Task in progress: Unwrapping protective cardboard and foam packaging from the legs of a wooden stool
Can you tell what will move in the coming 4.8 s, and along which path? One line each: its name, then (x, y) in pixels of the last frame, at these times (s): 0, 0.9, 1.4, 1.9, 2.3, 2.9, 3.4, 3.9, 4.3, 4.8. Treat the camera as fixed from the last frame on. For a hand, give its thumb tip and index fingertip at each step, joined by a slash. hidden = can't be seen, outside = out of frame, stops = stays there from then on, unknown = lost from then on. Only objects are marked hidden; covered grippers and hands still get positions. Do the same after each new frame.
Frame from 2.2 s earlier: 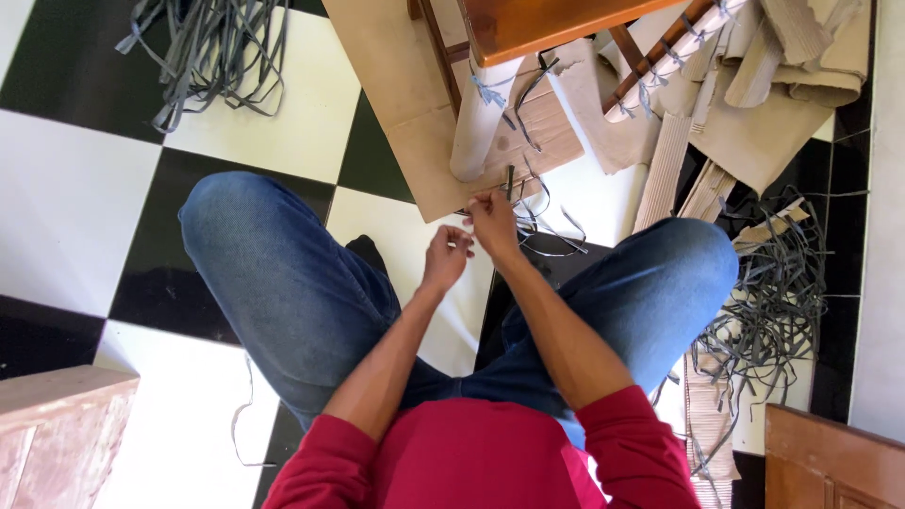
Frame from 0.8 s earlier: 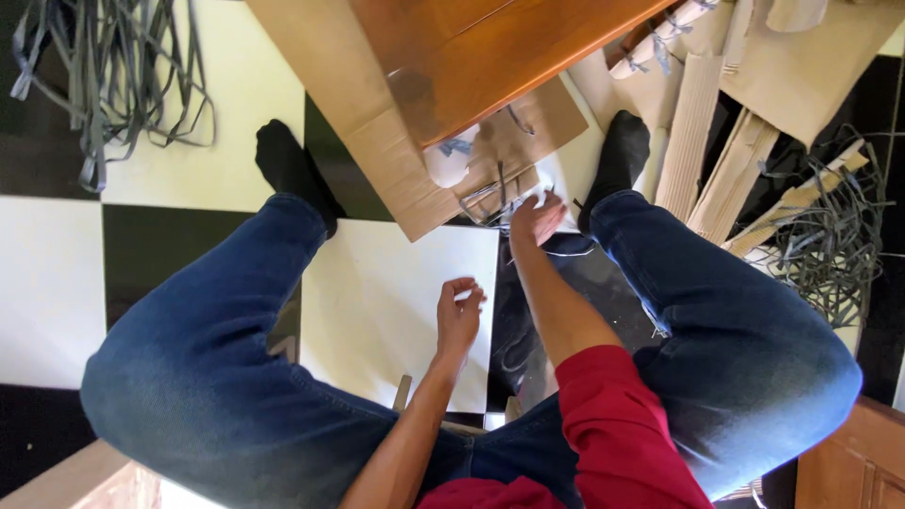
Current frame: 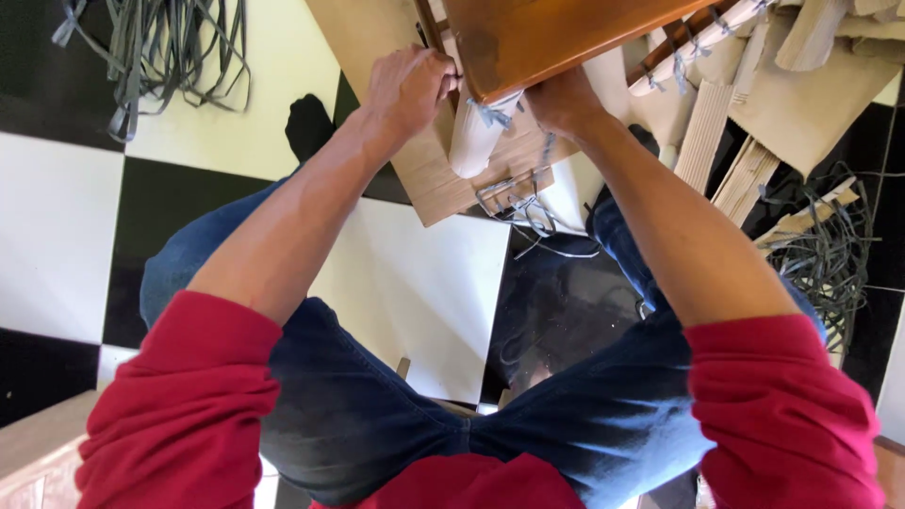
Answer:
gray plastic tie strip: (455, 76) (465, 134) (446, 140) (442, 139) (445, 135) (446, 136) (447, 136) (445, 137) (441, 130) (452, 121)
left hand: (440, 79)/(452, 86) (426, 141)/(425, 148) (444, 174)/(450, 174) (457, 164)/(457, 173) (432, 135)/(450, 124) (437, 153)/(435, 155) (437, 146)/(446, 131) (444, 154)/(438, 147) (448, 135)/(442, 143) (425, 106)/(419, 121)
right hand: (536, 87)/(537, 94) (492, 143)/(476, 137) (468, 143)/(459, 141) (447, 152)/(440, 137) (447, 147)/(448, 141) (455, 132)/(451, 137) (449, 147)/(450, 142) (452, 150)/(455, 145) (443, 149)/(448, 158) (478, 137)/(490, 148)

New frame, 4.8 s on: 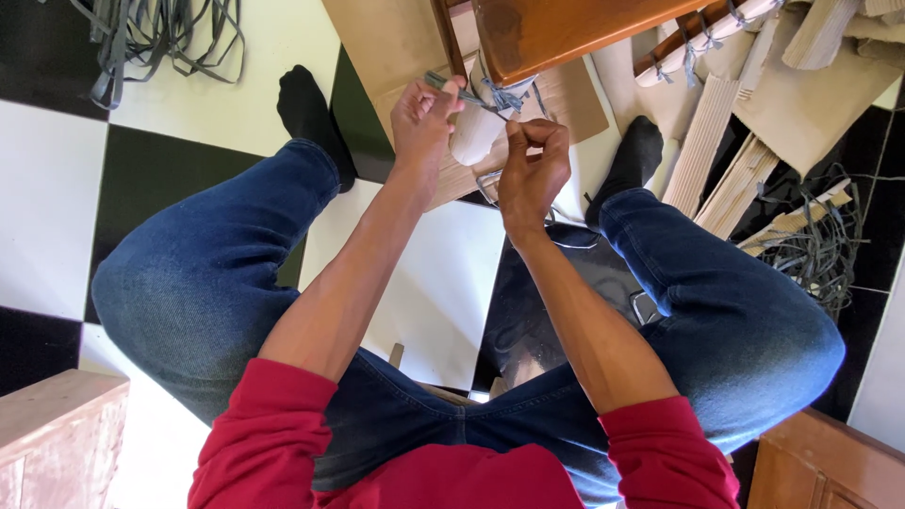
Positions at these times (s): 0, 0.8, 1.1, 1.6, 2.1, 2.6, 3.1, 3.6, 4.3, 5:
left hand: (456, 88)/(448, 103) (434, 78)/(451, 91) (434, 71)/(450, 80) (430, 71)/(446, 79) (466, 104)/(471, 98) (479, 110)/(477, 111) (488, 123)/(480, 116) stops
right hand: (510, 125)/(521, 138) (500, 129)/(492, 131) (517, 126)/(505, 129) (513, 123)/(496, 123) (512, 122)/(497, 126) (491, 128)/(479, 132) (483, 136)/(473, 139) (489, 131)/(486, 128) (493, 129)/(490, 128) (498, 126)/(503, 123)

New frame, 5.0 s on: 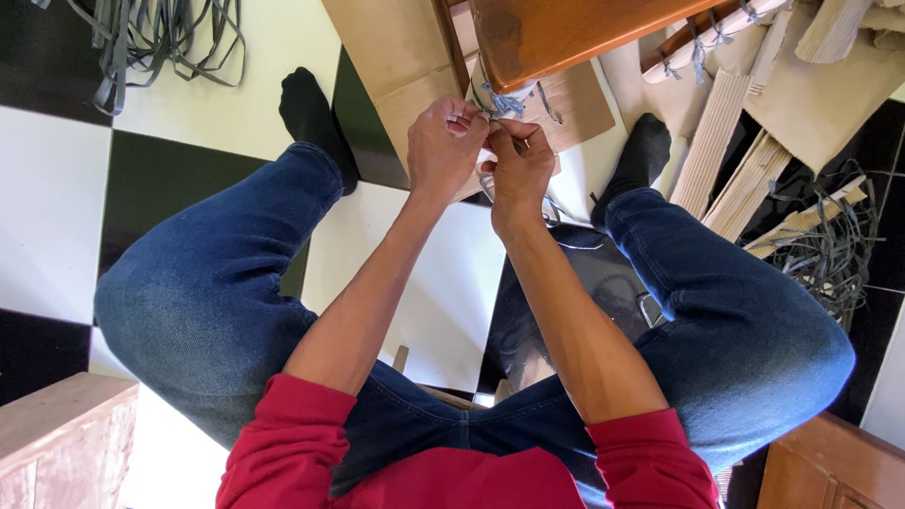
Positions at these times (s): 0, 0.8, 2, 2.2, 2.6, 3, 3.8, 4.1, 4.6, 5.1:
left hand: (482, 122)/(477, 122) (481, 125)/(477, 120) (482, 131)/(477, 126) (481, 127)/(479, 121) (484, 129)/(478, 127) (477, 115)/(480, 115) (476, 105)/(474, 101) (439, 124)/(434, 128) (442, 165)/(438, 169) (437, 177)/(433, 175)
right hand: (494, 128)/(499, 124) (489, 123)/(503, 120) (493, 122)/(504, 122) (493, 121)/(505, 120) (496, 119)/(500, 127) (499, 115)/(501, 124) (521, 124)/(518, 130) (530, 209)/(526, 219) (517, 216)/(519, 208) (517, 196)/(529, 190)

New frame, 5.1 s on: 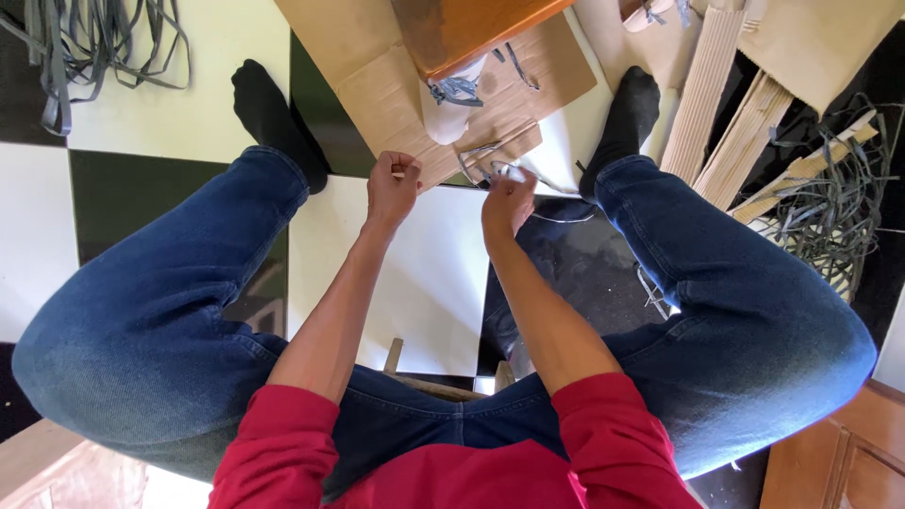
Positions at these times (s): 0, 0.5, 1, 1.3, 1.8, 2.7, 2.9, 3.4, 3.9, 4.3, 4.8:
gray plastic tie strip: (506, 170) (477, 122) (436, 57) (437, 63) (416, 87) (468, 120) (472, 113) (442, 125) (435, 125) stops
left hand: (417, 167)/(413, 165) (406, 52)/outside (424, 65)/(429, 31) (434, 74)/(439, 23) (400, 98)/(405, 99) (411, 151)/(422, 148) (405, 155)/(415, 152) (438, 161)/(448, 159) (449, 159)/(445, 170) (407, 132)/(412, 152) (430, 141)/(440, 106)
right hand: (504, 177)/(516, 169) (509, 43)/(501, 50) (515, 33)/(508, 42) (515, 27)/(509, 37) (509, 83)/(503, 82) (471, 135)/(458, 116) (466, 131)/(457, 119) (449, 134)/(440, 123) (440, 138)/(427, 120) (442, 132)/(430, 123) (439, 129)/(426, 128)

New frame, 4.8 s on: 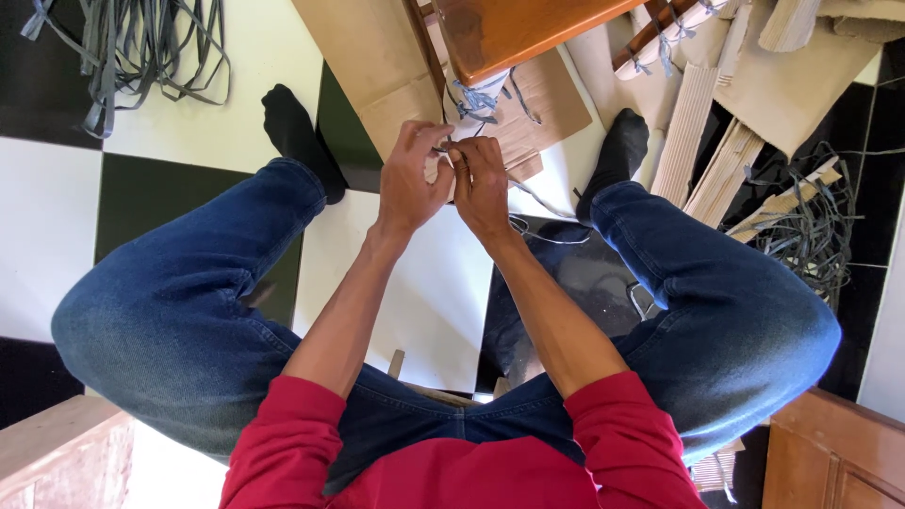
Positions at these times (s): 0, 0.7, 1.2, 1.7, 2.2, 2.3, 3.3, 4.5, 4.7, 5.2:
gray plastic tie strip: (448, 144) (447, 144) (451, 139) (455, 141) (455, 145) (457, 141) (459, 130) (451, 134) stops
left hand: (445, 158)/(456, 128) (446, 158)/(453, 137) (448, 161)/(450, 157) (445, 147)/(463, 129) (449, 143)/(446, 157) (452, 142)/(452, 160) (412, 121)/(419, 128) (405, 121)/(414, 128) (401, 112)/(408, 119) (406, 118)/(413, 125)
right hand: (453, 148)/(442, 147) (451, 149)/(442, 145) (458, 142)/(446, 139) (454, 148)/(448, 142) (457, 153)/(458, 154) (456, 152)/(458, 152) (504, 134)/(496, 139) (470, 156)/(468, 155) (481, 153)/(479, 153) (490, 148)/(485, 141)

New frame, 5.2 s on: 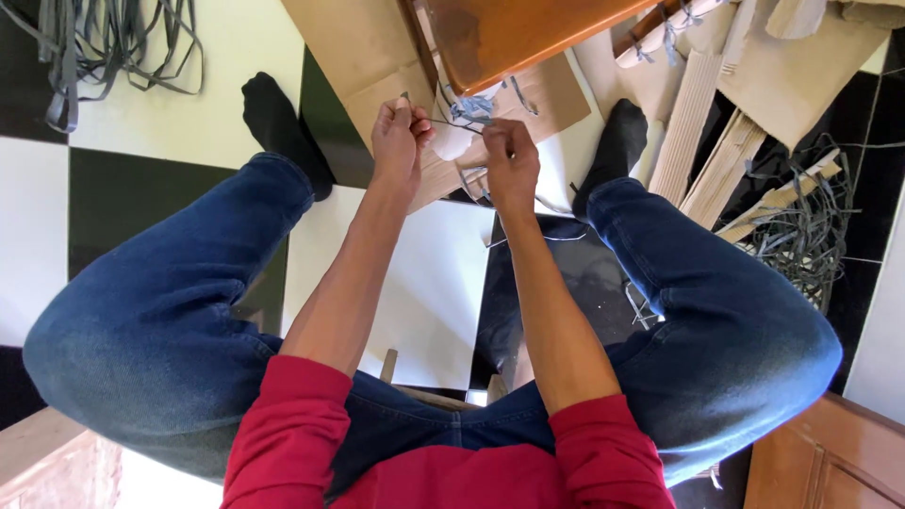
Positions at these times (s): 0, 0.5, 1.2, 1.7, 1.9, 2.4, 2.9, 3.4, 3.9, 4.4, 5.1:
left hand: (401, 101)/(409, 108) (427, 110)/(431, 114) (448, 126)/(449, 129) (453, 132)/(455, 129) (456, 131)/(457, 133) (452, 134)/(452, 132) (451, 136)/(451, 137) (453, 138)/(449, 136) (452, 137)/(451, 126) (459, 137)/(457, 133) (438, 120)/(443, 118)
right hand: (491, 133)/(485, 125) (476, 135)/(468, 136) (461, 142)/(455, 140) (454, 141)/(451, 146) (457, 139)/(452, 144) (459, 139)/(453, 141) (462, 137)/(461, 138) (471, 132)/(466, 139) (467, 134)/(475, 129) (469, 135)/(471, 128) (492, 128)/(491, 129)

